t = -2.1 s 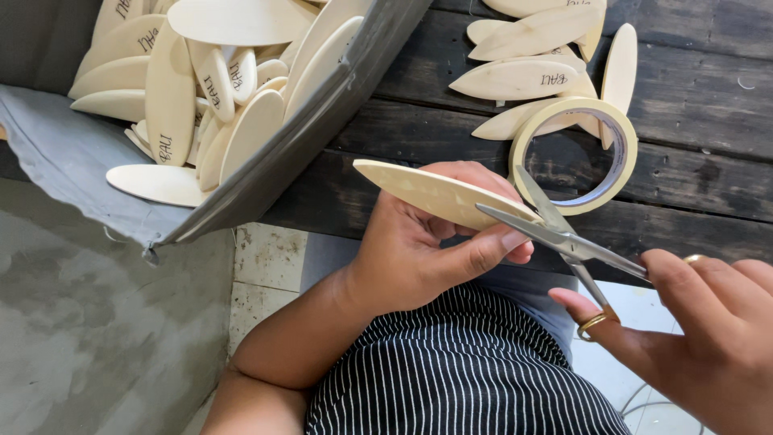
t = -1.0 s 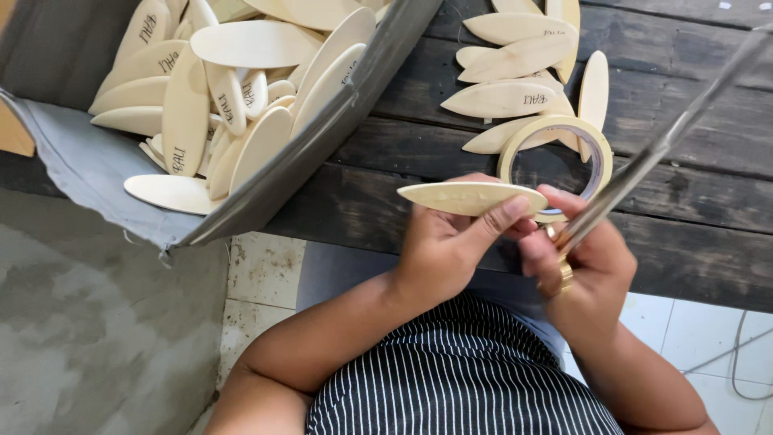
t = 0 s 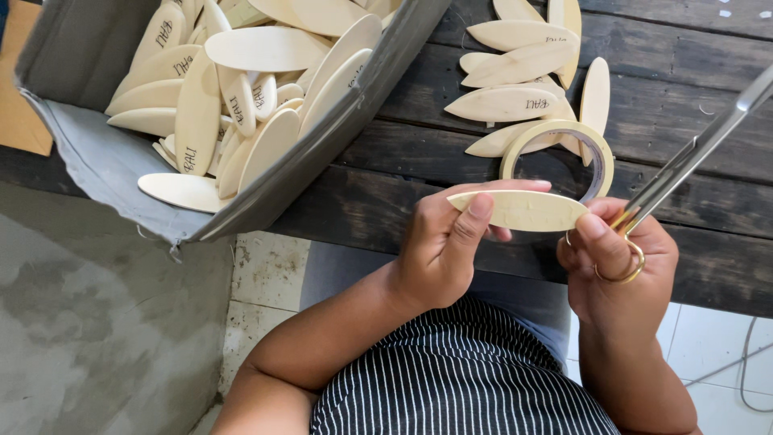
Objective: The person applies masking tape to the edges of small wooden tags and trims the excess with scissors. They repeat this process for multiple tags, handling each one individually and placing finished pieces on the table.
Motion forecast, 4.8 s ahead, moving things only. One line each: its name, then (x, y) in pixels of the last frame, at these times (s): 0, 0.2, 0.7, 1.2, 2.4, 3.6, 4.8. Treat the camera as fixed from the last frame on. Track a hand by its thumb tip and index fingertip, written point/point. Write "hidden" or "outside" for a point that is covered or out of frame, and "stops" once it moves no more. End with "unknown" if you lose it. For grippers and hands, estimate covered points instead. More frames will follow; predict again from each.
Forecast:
metal scissors with gold handles: (664, 181) (677, 179) (754, 171) (680, 166) (672, 129) stops
roll of masking tape: (557, 172) (557, 172) (557, 172) (557, 172) (557, 172) (557, 172) (645, 196)
surfboard-shaped wooden tag with taped face: (519, 210) (518, 199) (473, 188) (469, 155) (480, 159) (762, 134) (762, 134)
surfboard-shaped wooden tag: (512, 139) (512, 139) (512, 139) (512, 139) (512, 139) (512, 139) (537, 104)
left hand: (488, 200)/(542, 199) (489, 187)/(510, 189) (418, 162)/(474, 164) (419, 145)/(445, 136) (420, 157)/(451, 142) (456, 166)/(472, 142) (511, 136)/(495, 149)
right hand: (590, 216)/(583, 220) (591, 212)/(587, 225) (700, 175)/(718, 185) (677, 209)/(686, 201) (595, 152)/(610, 148) (576, 163)/(577, 169) (640, 223)/(646, 204)

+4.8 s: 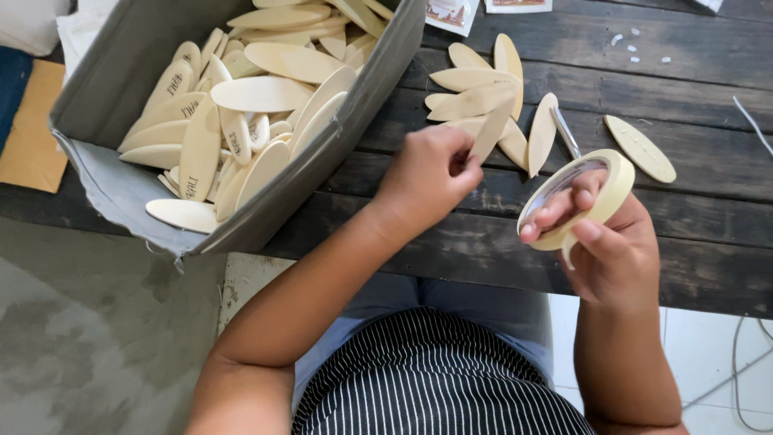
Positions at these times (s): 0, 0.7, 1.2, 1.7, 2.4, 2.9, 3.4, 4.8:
roll of masking tape: (575, 199) (645, 69) (659, 76) (674, 98) (647, 146) (682, 140) (673, 146) (655, 145)
surfboard-shaped wooden tag: (489, 133) (532, 68) (512, 107) (513, 87) (512, 91) (511, 96) (542, 92) (564, 87)
left hand: (473, 161)/(459, 173) (513, 77)/(535, 64) (516, 125)/(525, 138) (541, 128)/(533, 143) (536, 124)/(529, 120) (503, 78)/(533, 69) (529, 124)/(539, 98) (539, 141)/(568, 107)
right hand: (579, 224)/(582, 209) (573, 91)/(607, 90) (616, 144)/(624, 88) (578, 142)/(611, 103) (555, 136)/(557, 119) (579, 94)/(590, 92) (555, 128)/(561, 128) (543, 147)/(559, 148)

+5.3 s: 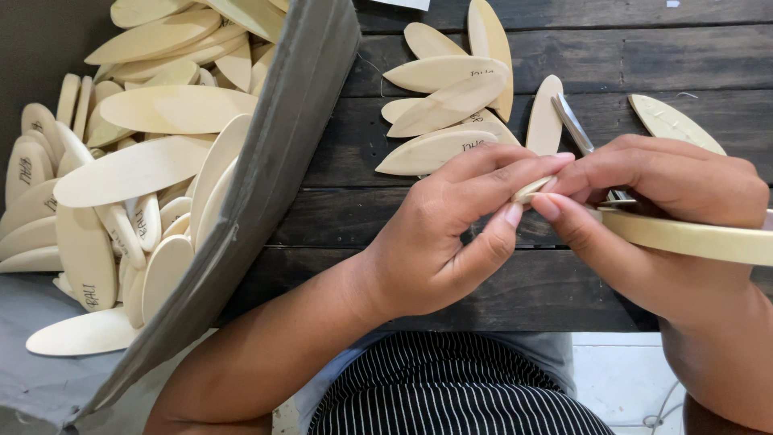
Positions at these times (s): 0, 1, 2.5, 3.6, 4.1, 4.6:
roll of masking tape: (697, 236) (681, 237) (676, 224) (669, 231) (665, 241) (665, 244)
surfboard-shaped wooden tag: (534, 188) (524, 186) (545, 166) (549, 171) stops
left hand: (517, 209)/(560, 164) (517, 199)/(545, 165) (492, 183)/(542, 136) (508, 200)/(551, 155) (509, 208)/(551, 153) (519, 203)/(556, 153)
right hand: (536, 193)/(557, 197) (529, 190)/(545, 192) (556, 191)/(572, 193) (533, 192)/(552, 188) stops

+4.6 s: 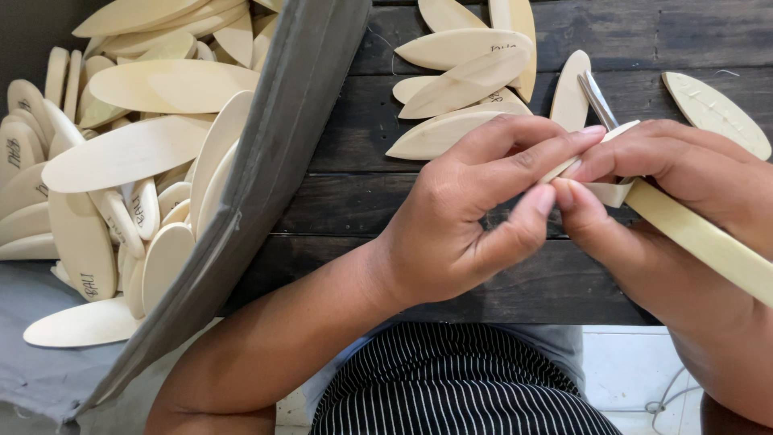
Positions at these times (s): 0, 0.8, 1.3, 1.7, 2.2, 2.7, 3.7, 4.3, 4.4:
roll of masking tape: (708, 236) (706, 244) (705, 244) (704, 248) (725, 253) (718, 263) (712, 263) stops
surfboard-shaped wooden tag: (586, 152) (598, 148) (597, 148) (595, 145) (585, 136) (601, 140) (612, 139) stops
left hand: (547, 191)/(591, 134) (543, 187)/(586, 135) (541, 191)/(587, 135) (543, 182)/(577, 136) (524, 155)/(562, 117) (532, 169)/(572, 132) (541, 182)/(584, 138) stops
right hand: (556, 181)/(584, 177) (557, 180)/(577, 173) (555, 183)/(578, 176) (552, 177)/(574, 173) (561, 178)/(588, 154) (566, 184)/(621, 190) (577, 182)/(624, 195) (563, 187)/(621, 197) (561, 185)/(618, 195)

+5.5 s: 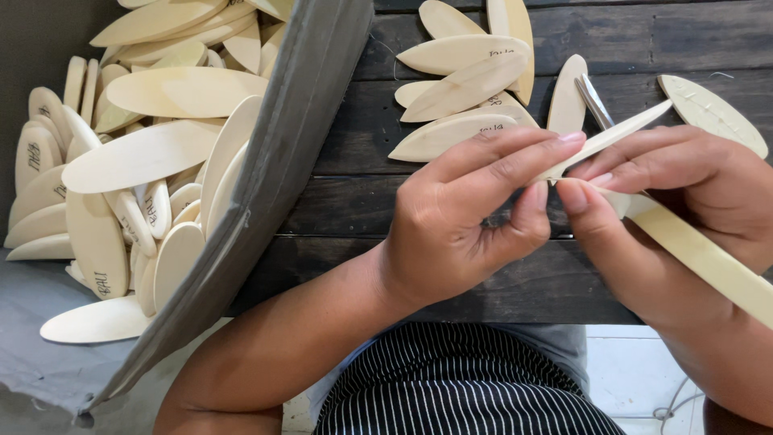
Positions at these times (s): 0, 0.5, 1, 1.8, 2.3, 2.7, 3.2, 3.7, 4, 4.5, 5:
roll of masking tape: (707, 257) (705, 257) (703, 258) (705, 266) (720, 260) (725, 259) (728, 260) (736, 258) (734, 256) (731, 255) (706, 251)
surfboard-shaped wooden tag: (603, 141) (612, 138) (615, 132) (588, 138) (605, 129) (599, 139) (601, 134) (615, 128) (622, 125) (623, 122) (595, 129)
right hand: (569, 187)/(618, 190) (574, 184)/(620, 186) (577, 180)/(619, 182) (557, 172)/(581, 178) (564, 167)/(592, 172) (570, 165)/(600, 170) (565, 165)/(590, 164) (574, 167)/(600, 165) (578, 165)/(604, 163) (576, 163)/(602, 161) (549, 171)/(575, 160)

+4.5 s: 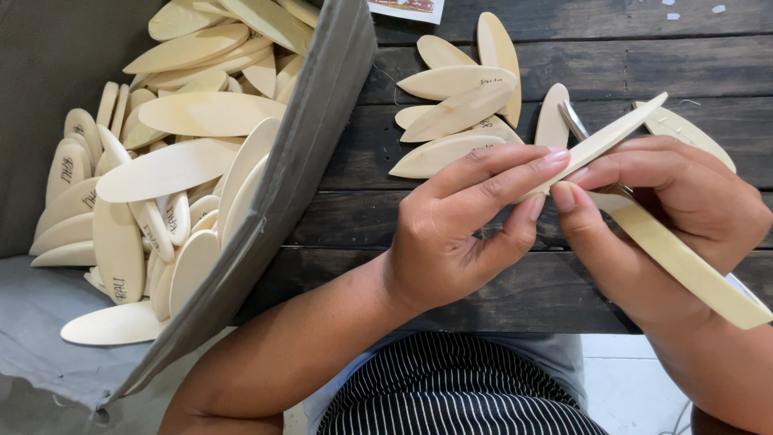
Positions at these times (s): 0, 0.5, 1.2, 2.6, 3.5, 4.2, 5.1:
roll of masking tape: (693, 262) (672, 259) (683, 253) (679, 245) (660, 246) (682, 245) (684, 246)
surfboard-shaped wooden tag: (594, 145) (571, 151) (591, 147) (589, 155) (553, 170) (571, 132) (600, 135)
left hand: (534, 192)/(558, 166) (527, 179)/(540, 161) (521, 177)/(539, 161) (520, 185)/(541, 172) (518, 174)/(531, 168) (508, 162)/(516, 143) (536, 180)/(543, 158)
right hand: (557, 181)/(580, 179) (534, 188)/(556, 178) (571, 165)/(591, 170) (568, 164)/(677, 116) (537, 173)/(575, 155) (550, 168)/(578, 165) (576, 150)/(603, 154)

